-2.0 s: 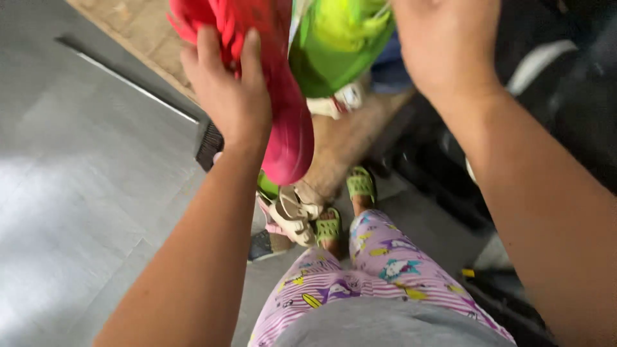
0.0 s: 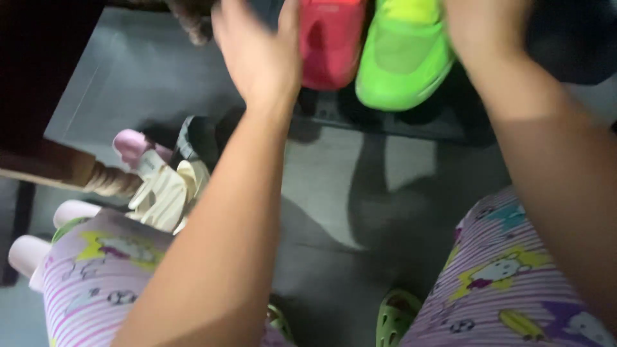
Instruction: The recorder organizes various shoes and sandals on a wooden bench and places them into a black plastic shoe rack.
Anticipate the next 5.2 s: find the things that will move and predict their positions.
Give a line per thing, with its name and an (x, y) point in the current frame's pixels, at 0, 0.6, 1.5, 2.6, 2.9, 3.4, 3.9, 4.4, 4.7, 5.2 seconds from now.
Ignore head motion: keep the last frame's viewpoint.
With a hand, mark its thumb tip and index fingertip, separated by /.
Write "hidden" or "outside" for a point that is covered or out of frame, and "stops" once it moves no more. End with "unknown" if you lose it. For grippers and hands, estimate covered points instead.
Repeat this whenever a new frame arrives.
red-pink sneaker: (331, 34) (323, 6) outside stops
neon green sneaker: (405, 48) (392, 10) (423, 101) stops
left hand: (293, 1)/outside (323, 17)/(292, 6) outside/(13, 8) unknown
right hand: outside outside outside outside outside outside outside outside (49, 193)/(73, 130) (56, 126)/(70, 134)

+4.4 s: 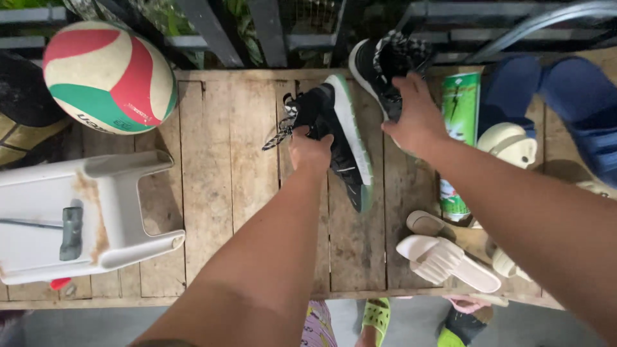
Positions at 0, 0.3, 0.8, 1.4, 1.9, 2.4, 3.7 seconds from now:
black sneaker with white sole: (335, 135) (338, 131) (321, 125) (301, 159) (348, 172) outside outside
black sneaker with white sole: (390, 82) (402, 87) (381, 84) (344, 126) (461, 200) outside outside
left hand: (330, 137)/(305, 129) (324, 128)/(294, 121) (328, 116)/(321, 114) (312, 118)/(305, 139) (364, 165)/(339, 172) outside/(566, 238) outside
right hand: (384, 126)/(396, 80) (391, 122)/(398, 73) (389, 71)/(391, 77) (316, 163)/(317, 141) (366, 219)/(385, 187) (590, 290)/outside outside

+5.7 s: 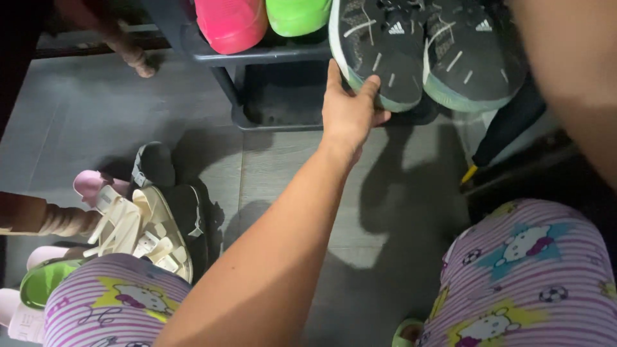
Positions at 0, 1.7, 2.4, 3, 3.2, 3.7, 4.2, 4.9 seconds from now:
black sneaker with white sole: (378, 46) hidden hidden (180, 111) stops
black sneaker with white sole: (470, 48) hidden hidden hidden hidden (347, 203) hidden hidden
pair of navy blue slides: (50, 80) (50, 80) (50, 80) (50, 80) (50, 80) (50, 80) (50, 80) (122, 145)
left hand: (377, 76)/(349, 56) (358, 85)/(359, 96) unknown
right hand: outside (407, 68)/(402, 81) unknown

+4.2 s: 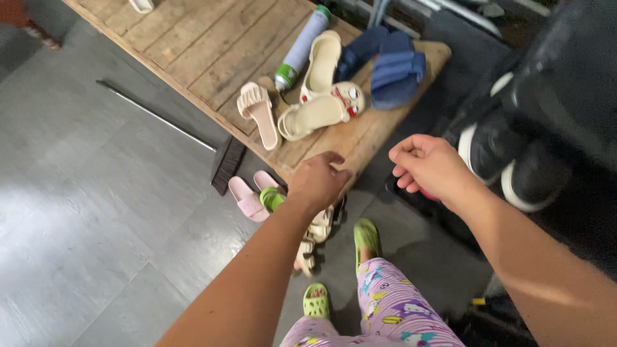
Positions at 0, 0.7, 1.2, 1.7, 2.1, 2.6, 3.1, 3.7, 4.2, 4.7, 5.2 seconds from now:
pair of navy blue slides: (386, 66) (376, 94) (371, 90) (378, 78) (419, 78) (575, 277) outside outside outside outside outside
left hand: (348, 176)/(340, 164) (346, 112)/(334, 111) (331, 110)/(324, 109) (327, 117)/(322, 118) (336, 91)/(350, 103) (471, 266)/(457, 253) (544, 246)/(528, 235) (561, 219)/(545, 204) (588, 224)/(567, 203) (586, 219)/(562, 200) (456, 279)/(440, 271)
right hand: (395, 156)/(393, 159) (364, 123)/(365, 104) (347, 109)/(355, 71) (374, 89)/(377, 63) (426, 84)/(425, 62) (569, 291)/(560, 261) outside outside (596, 275)/(590, 275) (606, 241)/(601, 241) (485, 275)/(481, 281)

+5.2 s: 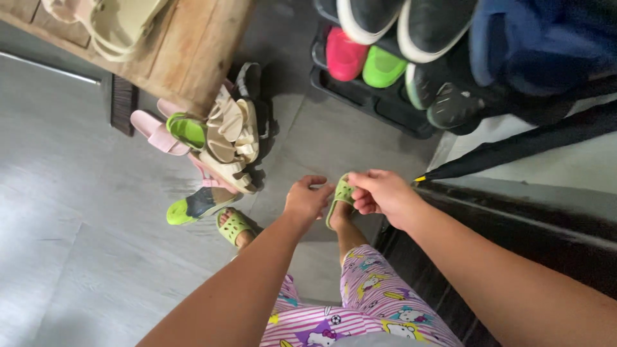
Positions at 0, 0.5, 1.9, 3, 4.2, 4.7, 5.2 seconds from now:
cream thin-strap sandal: (227, 118) (227, 118) (167, 129) (203, 120) hidden hidden hidden
cream thin-strap sandal: (219, 143) (219, 143) (162, 150) (142, 133) hidden hidden hidden
left hand: (334, 187)/(324, 182) (225, 194)/(226, 191) (187, 165)/(181, 159) (138, 148)/(137, 147) (285, 89)/(287, 89) (262, 107)/(265, 109) (239, 124)/(241, 122)
right hand: (356, 176)/(354, 183) (226, 189)/(228, 195) (167, 155)/(161, 145) (200, 156)/(202, 138) (279, 118)/(283, 114) (302, 87)/(311, 91) (256, 95)/(261, 93)

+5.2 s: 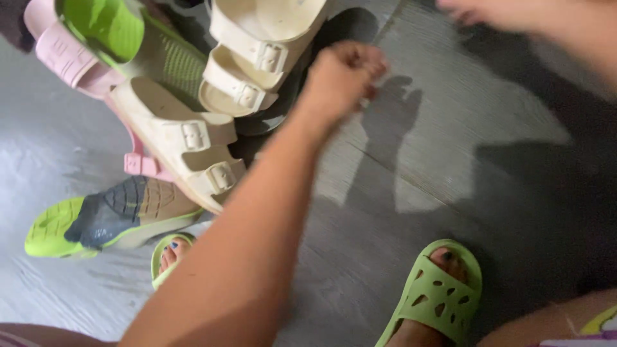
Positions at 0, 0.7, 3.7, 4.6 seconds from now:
cream double-buckle sandal: (255, 53) (304, 62) hidden hidden
cream double-buckle sandal: (178, 143) (219, 144) hidden hidden
grey and lime green clog: (135, 43) (135, 43) (163, 75) (174, 86)
left hand: (378, 61)/(376, 62) (216, 96)/(198, 96) (154, 102)/(145, 121) (70, 180)/(78, 213)
right hand: (420, 6)/(421, 13) (331, 6)/(340, 20) (175, 62)/(180, 47) (208, 74)/(206, 58)

